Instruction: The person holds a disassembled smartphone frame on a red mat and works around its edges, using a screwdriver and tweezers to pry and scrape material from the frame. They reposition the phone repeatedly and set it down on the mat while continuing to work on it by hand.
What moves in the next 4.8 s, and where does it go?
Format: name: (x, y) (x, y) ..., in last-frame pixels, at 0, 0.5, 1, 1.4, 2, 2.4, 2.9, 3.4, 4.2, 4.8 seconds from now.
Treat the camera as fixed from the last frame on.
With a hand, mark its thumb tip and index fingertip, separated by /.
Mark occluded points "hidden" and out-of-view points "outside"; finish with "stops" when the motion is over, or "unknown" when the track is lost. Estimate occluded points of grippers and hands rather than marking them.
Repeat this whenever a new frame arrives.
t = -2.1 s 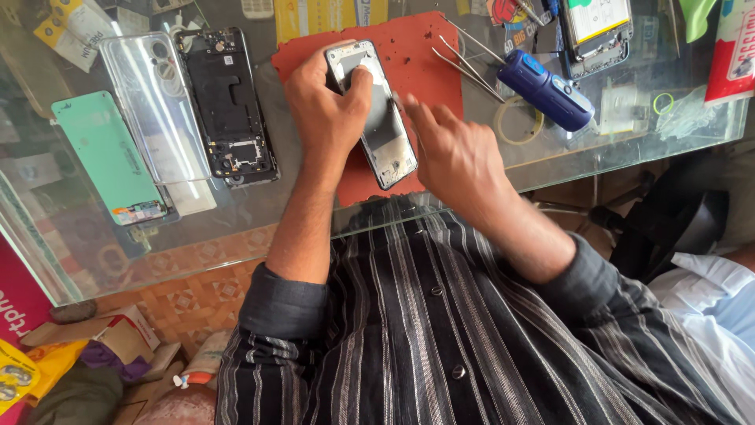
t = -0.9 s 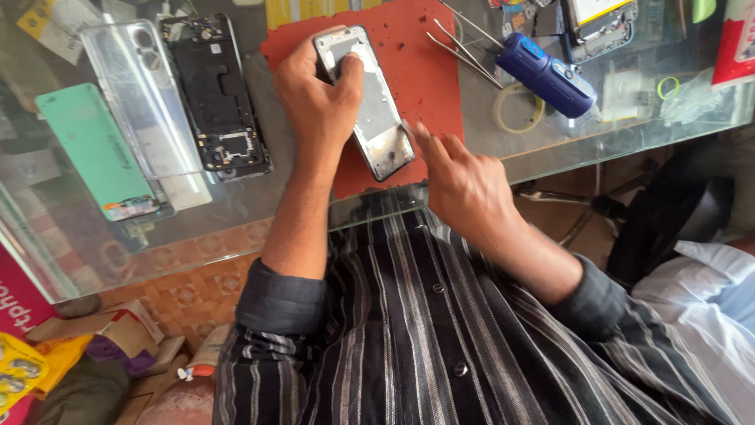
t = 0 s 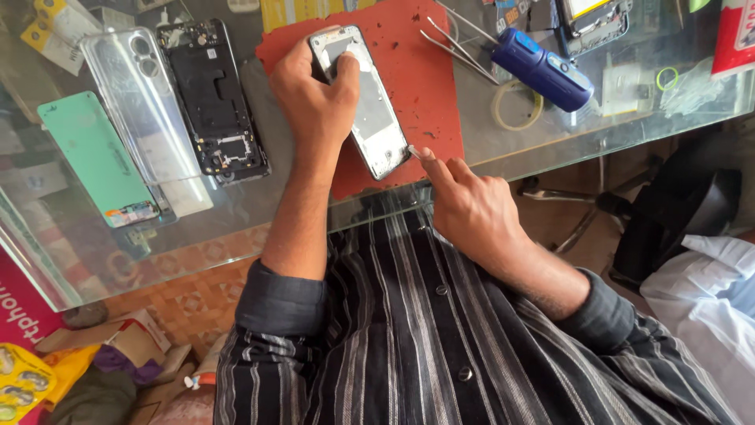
silver smartphone frame: (362, 103) (362, 103) (334, 123) (341, 118) (328, 74) (339, 84) (343, 71) stops
blue-handled scraper tool: (429, 171) (414, 140) (503, 135) (475, 73) (425, 64) (435, 75) (442, 91) (406, 90) (489, 67) (489, 67)
curved metal tweezers: (461, 53) (461, 53) (461, 53) (461, 53) (461, 53) (461, 53) (461, 53) (461, 53) (459, 42) (436, 114)
dark blue cylindrical tool with metal prongs: (541, 70) (541, 70) (541, 70) (541, 70) (541, 70) (541, 70) (541, 70) (541, 70) (563, 54) (543, 58)
left hand: (343, 52)/(337, 34) (344, 52)/(339, 32) (317, 77)/(313, 53) (322, 74)/(315, 51) (310, 57)/(270, 15) (327, 60)/(282, 5) (327, 12)/outside (331, 12)/outside (330, 2)/outside (337, 14)/outside
right hand: (442, 182)/(422, 140) (433, 163)/(412, 120) (488, 111)/(487, 89) (469, 104)/(475, 91) (444, 107)/(434, 60) (447, 99)/(440, 57) (447, 105)/(445, 80) (431, 109)/(405, 75) (466, 66)/(474, 42) (434, 118)/(430, 99)

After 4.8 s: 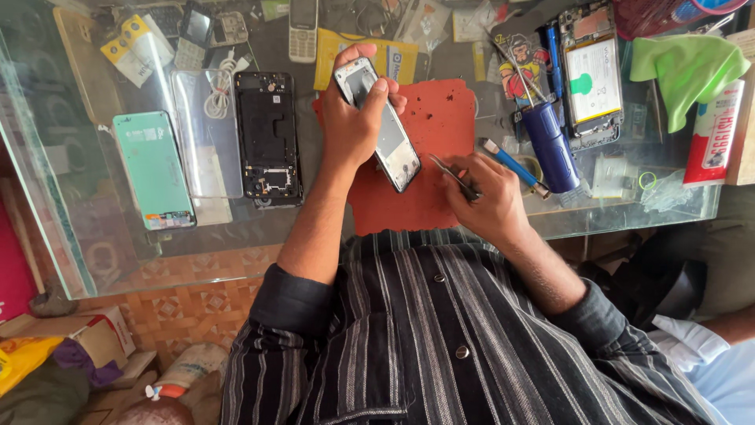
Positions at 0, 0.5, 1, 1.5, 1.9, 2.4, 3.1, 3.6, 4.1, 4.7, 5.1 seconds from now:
curved metal tweezers: (455, 178) (450, 184) (449, 184) (449, 185) (447, 185) (450, 185) (449, 187) (445, 186) (444, 186) (437, 178) (438, 178)
right hand: (450, 178)/(449, 162) (444, 181)/(440, 173) (442, 182)/(440, 173) (441, 182)/(437, 173) (439, 184)/(436, 173) (440, 184)/(437, 173) (440, 185)/(437, 174) (438, 183)/(431, 171) (437, 181)/(431, 167) (433, 174)/(426, 162) (430, 173)/(423, 157)

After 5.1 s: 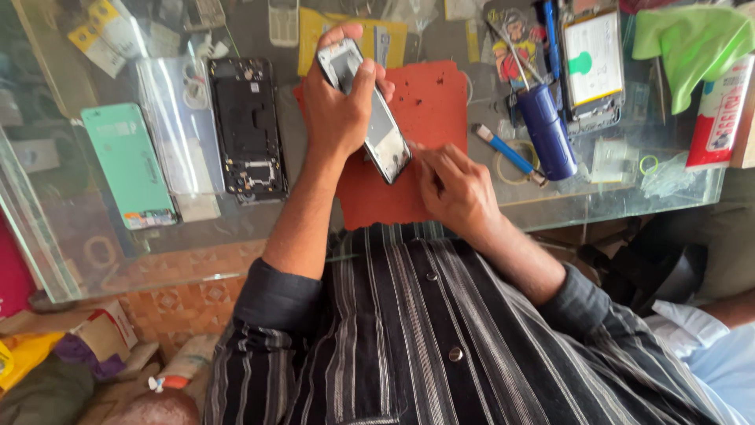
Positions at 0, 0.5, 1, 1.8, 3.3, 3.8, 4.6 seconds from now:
blue-handled scraper tool: (510, 155) (510, 155) (510, 155) (510, 155) (453, 153) (421, 149) (418, 150)
curved metal tweezers: (431, 166) (427, 162) (427, 157) (440, 175) (451, 155) stops
left hand: (370, 65)/(359, 30) (371, 65)/(360, 29) (371, 64)/(360, 29) (370, 65)/(359, 32) (361, 65)/(347, 26) stops
right hand: (423, 161)/(415, 145) (423, 159)/(414, 143) (424, 161)/(414, 143) (431, 178)/(423, 160) (461, 160)/(455, 132) (430, 152)/(420, 131) (429, 154)/(417, 127)

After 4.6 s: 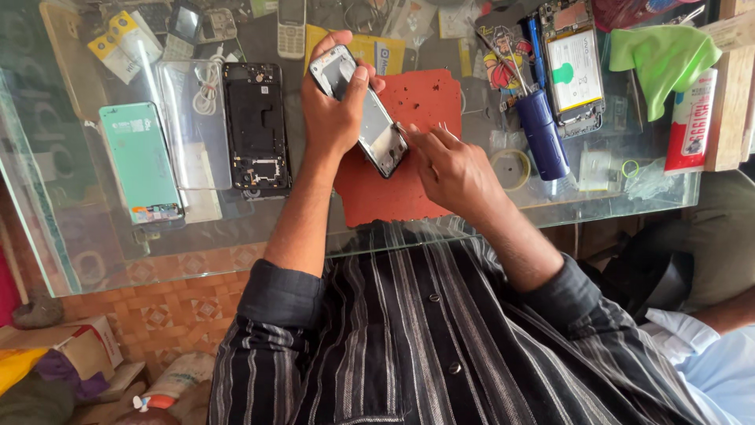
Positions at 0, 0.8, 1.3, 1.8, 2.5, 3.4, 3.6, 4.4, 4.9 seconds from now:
blue-handled scraper tool: (416, 150) (496, 156) (487, 141) stops
curved metal tweezers: (446, 130) (446, 130) (461, 140) (429, 160) stops
left hand: (364, 70)/(350, 36) (363, 71)/(350, 40) (367, 82)/(357, 48) stops
right hand: (425, 158)/(415, 133) (490, 160)/(483, 135) (457, 157)/(460, 140) (429, 173)/(426, 154) (431, 173)/(427, 163) (424, 168)/(417, 153) (422, 166)/(414, 151) stops

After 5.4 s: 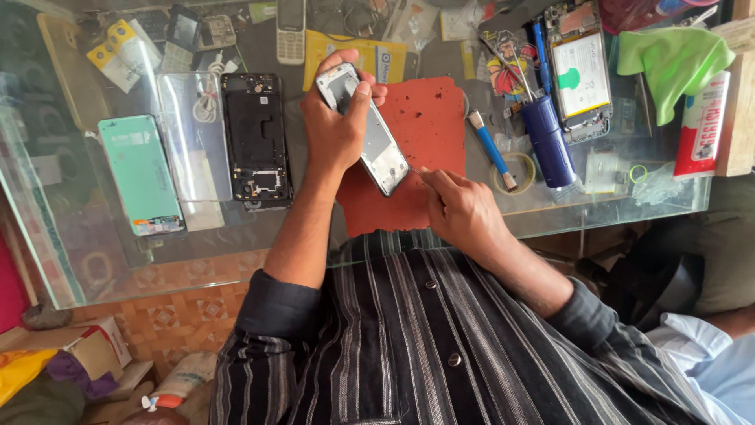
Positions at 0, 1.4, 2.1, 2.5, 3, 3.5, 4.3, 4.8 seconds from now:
silver smartphone frame: (365, 129) (364, 209) (364, 187) stops
curved metal tweezers: (435, 190) (429, 199) (429, 186) (434, 208) (435, 216) (430, 214) (424, 208) (424, 203)
left hand: (364, 84)/(356, 53) (376, 205)/(321, 180) (414, 202)/(395, 159) (410, 203)/(383, 144) stops
right hand: (430, 188)/(422, 173) (424, 194)/(419, 177) (422, 184)/(418, 169) (429, 205)/(425, 194) (431, 212)/(427, 205) (428, 214)/(423, 194) (425, 213)/(419, 188) (424, 207)/(419, 184)

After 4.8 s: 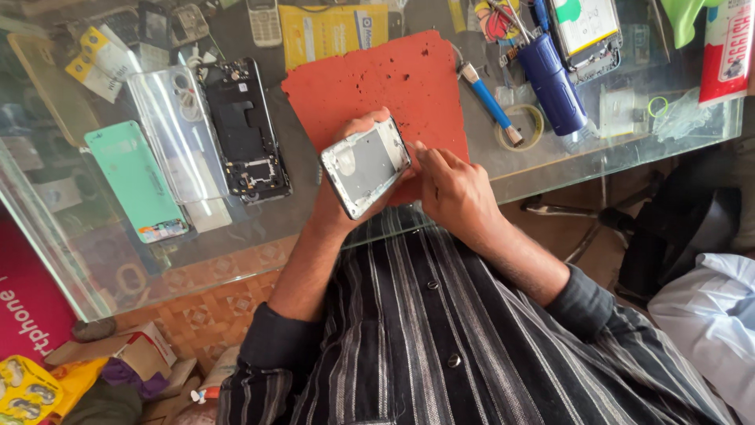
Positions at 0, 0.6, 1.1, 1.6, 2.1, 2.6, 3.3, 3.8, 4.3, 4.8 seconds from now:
curved metal tweezers: (428, 170) (430, 172) (430, 165) (430, 164) (418, 145) (418, 149) (412, 144) (419, 151) stops
right hand: (429, 174)/(420, 151) (429, 166)/(417, 145) (426, 154)/(413, 135) (425, 154)/(411, 134) (416, 143)/(406, 128) (415, 144)/(407, 131) (412, 146)/(401, 126) (418, 146)/(408, 132) (420, 144)/(410, 129) (415, 141)/(405, 131)

